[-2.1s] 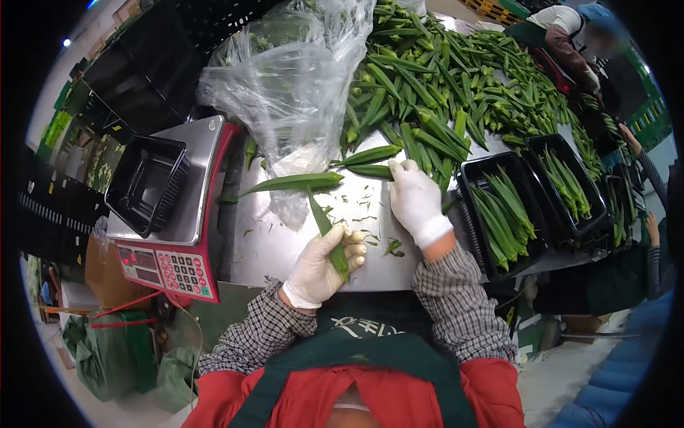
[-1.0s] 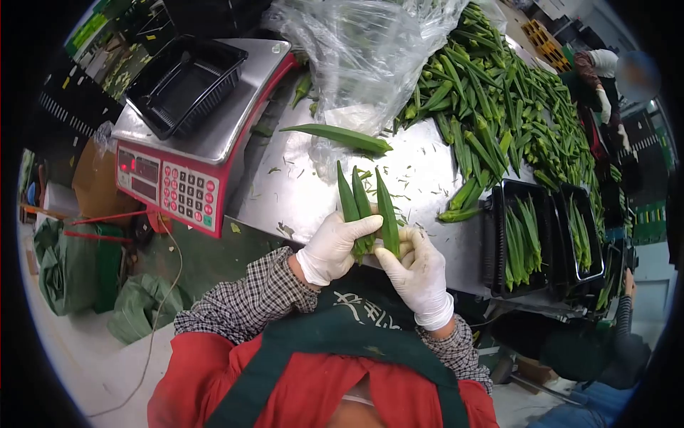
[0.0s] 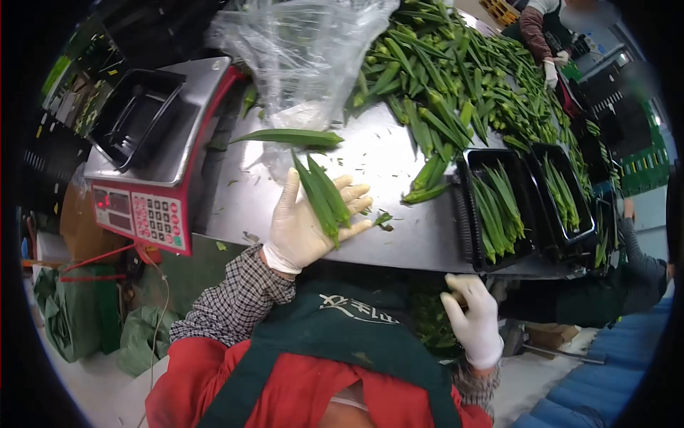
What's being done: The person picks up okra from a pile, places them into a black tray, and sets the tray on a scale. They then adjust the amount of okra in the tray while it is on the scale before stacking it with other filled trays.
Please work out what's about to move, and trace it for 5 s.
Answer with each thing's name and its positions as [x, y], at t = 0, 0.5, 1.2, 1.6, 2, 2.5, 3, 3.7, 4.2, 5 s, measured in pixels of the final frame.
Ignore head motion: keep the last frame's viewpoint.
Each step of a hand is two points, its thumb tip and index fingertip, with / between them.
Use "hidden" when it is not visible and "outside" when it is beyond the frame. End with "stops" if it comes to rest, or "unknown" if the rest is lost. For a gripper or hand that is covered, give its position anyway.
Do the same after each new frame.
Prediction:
bunch of okra pods: [323, 198] [300, 200] [303, 200] [308, 201] [345, 213] [288, 216] [323, 222] [306, 212] [295, 220] [286, 219]
long okra pod: [291, 137] [291, 137] [291, 137] [291, 137] [291, 137] [291, 137] [291, 137] [291, 137] [291, 137] [309, 133]
left hand: [287, 168]/[352, 178] [253, 174]/[334, 182] [269, 179]/[335, 186] [309, 203]/[337, 190] [331, 218]/[359, 207] [299, 215]/[318, 229] [343, 220]/[364, 209] [314, 208]/[326, 198] [287, 208]/[320, 204] [291, 231]/[310, 202]
right hand: [445, 303]/[451, 283] [426, 196]/[419, 167] [410, 181]/[403, 166] [405, 172]/[423, 144] [368, 259]/[368, 236] [399, 216]/[399, 201] [390, 219]/[369, 226] [352, 197]/[356, 173] [338, 180]/[321, 154] [336, 176]/[332, 177]

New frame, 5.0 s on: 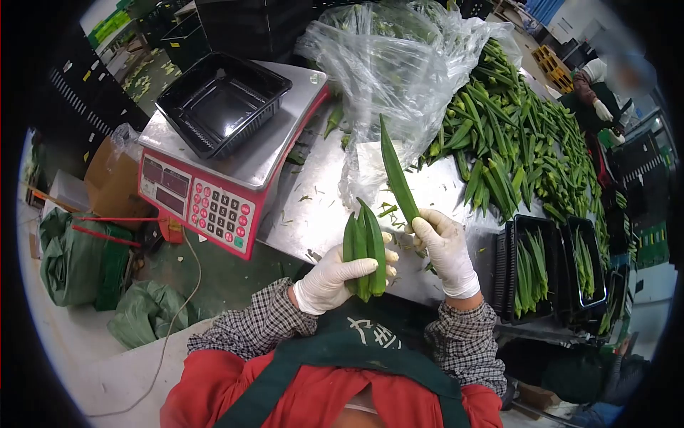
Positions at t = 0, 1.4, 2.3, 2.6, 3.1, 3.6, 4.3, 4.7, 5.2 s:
bunch of okra pods: [364, 250] [358, 212] [374, 233] [371, 233] [371, 235] [374, 232] [350, 246] [340, 245] [357, 259]
long okra pod: [397, 174] [384, 216] hidden hidden hidden hidden hidden hidden hidden
green okra pod: hidden hidden hidden hidden hidden [424, 223] [422, 254] stops
left hand: [372, 263]/[387, 239] [372, 208]/[375, 198] [390, 237]/[396, 220] [382, 235]/[392, 220] [381, 236]/[391, 223] [374, 218]/[397, 215] [366, 243]/[374, 233] [356, 247]/[361, 222] [348, 258]/[380, 235]
right hand: [415, 221]/[407, 220] [413, 277]/[416, 262] [513, 320]/[522, 308] [495, 186]/[509, 164] [485, 173]/[494, 160] [425, 233]/[438, 202] [432, 237]/[425, 217] [438, 203]/[436, 191] [449, 254]/[453, 240]

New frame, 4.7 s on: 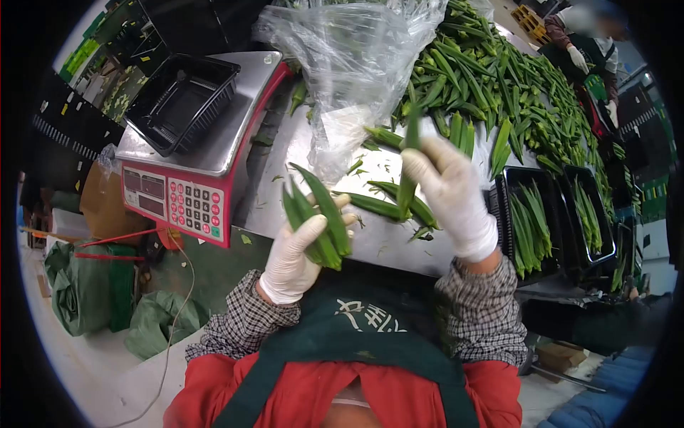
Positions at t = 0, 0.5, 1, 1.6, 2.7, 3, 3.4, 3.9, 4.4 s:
bunch of okra pods: [316, 219] [337, 233] [334, 233] [331, 230] [177, 95] stops
green okra pod: [374, 205] [374, 205] [374, 205] [391, 181] hidden hidden hidden hidden hidden
small bunch of okra pods: [387, 138] [387, 138] [387, 138] [387, 138] [390, 144] [338, 203] [324, 176] [315, 177] [309, 179]
left hand: [322, 218]/[329, 191] [316, 231]/[352, 202] [329, 223]/[356, 204] [326, 220]/[354, 198] [126, 84]/[130, 64] [332, 188]/[352, 189] [339, 187]/[353, 179] [334, 183]/[345, 188] [334, 191]/[344, 190]
right hand: [403, 157]/[402, 146] [435, 216]/[437, 200] [364, 255]/[354, 239] [421, 206]/[409, 212] [412, 156]/[410, 144] [382, 180]/[364, 158] [440, 128]/[452, 123] [558, 320]/[585, 281] [454, 152]/[469, 143]

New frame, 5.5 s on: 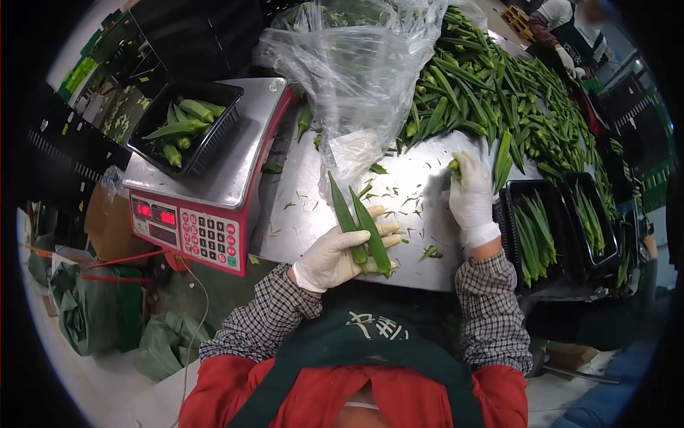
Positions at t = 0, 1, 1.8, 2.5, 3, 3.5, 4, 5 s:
black plastic tray: [185, 127] [185, 127] [185, 127] [185, 127] [185, 127] [185, 124] [187, 123] [229, 119]
bunch of okra pods: [184, 127] [184, 127] [184, 127] [184, 127] [184, 127] [184, 126] [185, 124] [227, 121]
small bunch of okra pods: [359, 227] [368, 230] [367, 224] [167, 131] [167, 131] [177, 136] [173, 132] [210, 130]
left hand: [366, 234]/[383, 211] [364, 213]/[389, 207] [390, 231]/[395, 215] [120, 110]/[135, 107] [162, 99]/[166, 75] [168, 117]/[161, 120] [149, 140]/[148, 119] [169, 103]/[183, 96]
right hand: [455, 176]/[454, 155] [408, 249]/[383, 237] [376, 207]/[378, 170] [410, 207]/[404, 180] [399, 204]/[395, 182] [387, 204]/[384, 182] [373, 203]/[368, 187] [414, 247]/[407, 231]

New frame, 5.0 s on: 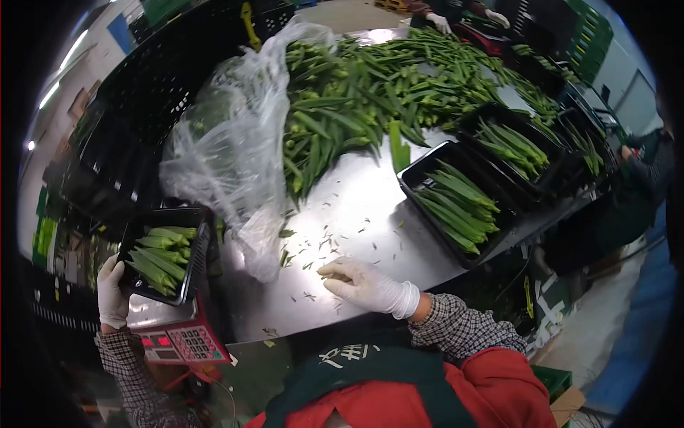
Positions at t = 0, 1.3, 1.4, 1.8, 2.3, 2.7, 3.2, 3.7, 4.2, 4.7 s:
black plastic tray: [162, 255] [428, 229] [432, 230] [474, 197] [458, 183] stops
black plastic tray: hidden hidden hidden hidden hidden hidden [68, 126] [143, 262] stops
clear plastic bag: [235, 150] [235, 150] [235, 150] [235, 150] [235, 150] [235, 150] [235, 150] [235, 150] [233, 141] [183, 110]
bunch of okra pods: [162, 257] [423, 228] [423, 228] [467, 195] [456, 195] stops
small bunch of okra pods: [155, 269] [411, 241] [410, 239] [457, 206] [449, 202] stops
left hand: [121, 262]/[127, 252] [377, 200]/[382, 193] [374, 192]/[381, 186] [432, 158]/[426, 152] [393, 149]/[383, 138] [104, 111]/[96, 118] [72, 143]/[57, 149] [168, 267]/[128, 229] [232, 184]/[231, 182] [137, 83]/[129, 84]
right hand: [326, 286]/[322, 274] [383, 276]/[382, 273] [384, 278]/[381, 271] [385, 276]/[381, 273] [381, 276]/[375, 271] [380, 272]/[374, 271] [381, 271]/[375, 270] [377, 274]/[371, 270] [381, 274]/[377, 271] [380, 266]/[374, 265]

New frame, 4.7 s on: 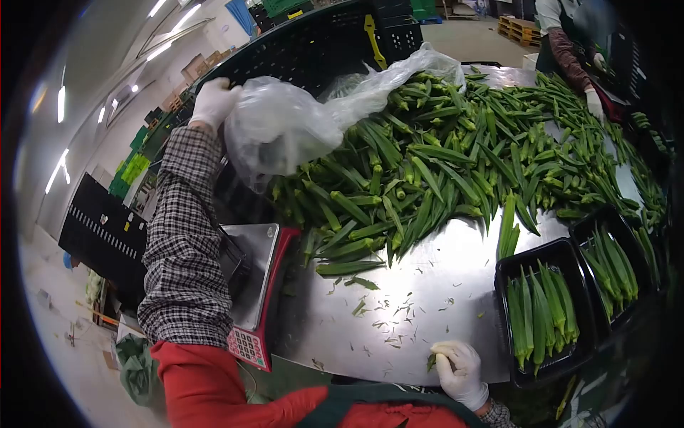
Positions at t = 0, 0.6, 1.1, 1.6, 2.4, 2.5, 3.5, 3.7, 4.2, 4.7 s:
clear plastic bag: [294, 123] [329, 102] [307, 119] stops
heap of okra pods: hidden hidden hidden [307, 208] [343, 167] [341, 163] [337, 174] [351, 195] [362, 263] [353, 271]
left hand: [241, 89]/[233, 87] [298, 93]/[296, 92] [245, 94]/[237, 87] [280, 372]/[279, 345] [329, 190]/[295, 186] [329, 182]/[292, 179] [335, 177]/[313, 170] [348, 206]/[323, 186] [323, 257]/[305, 235] [322, 333]/[362, 352]
right hand: [441, 355]/[436, 352] [441, 352]/[436, 349] [441, 352]/[436, 349] [326, 288]/[325, 272] [372, 127]/[394, 129] [362, 124]/[390, 125] [335, 142]/[348, 149] [356, 167]/[373, 162] [401, 238]/[409, 214] [356, 342]/[330, 335]

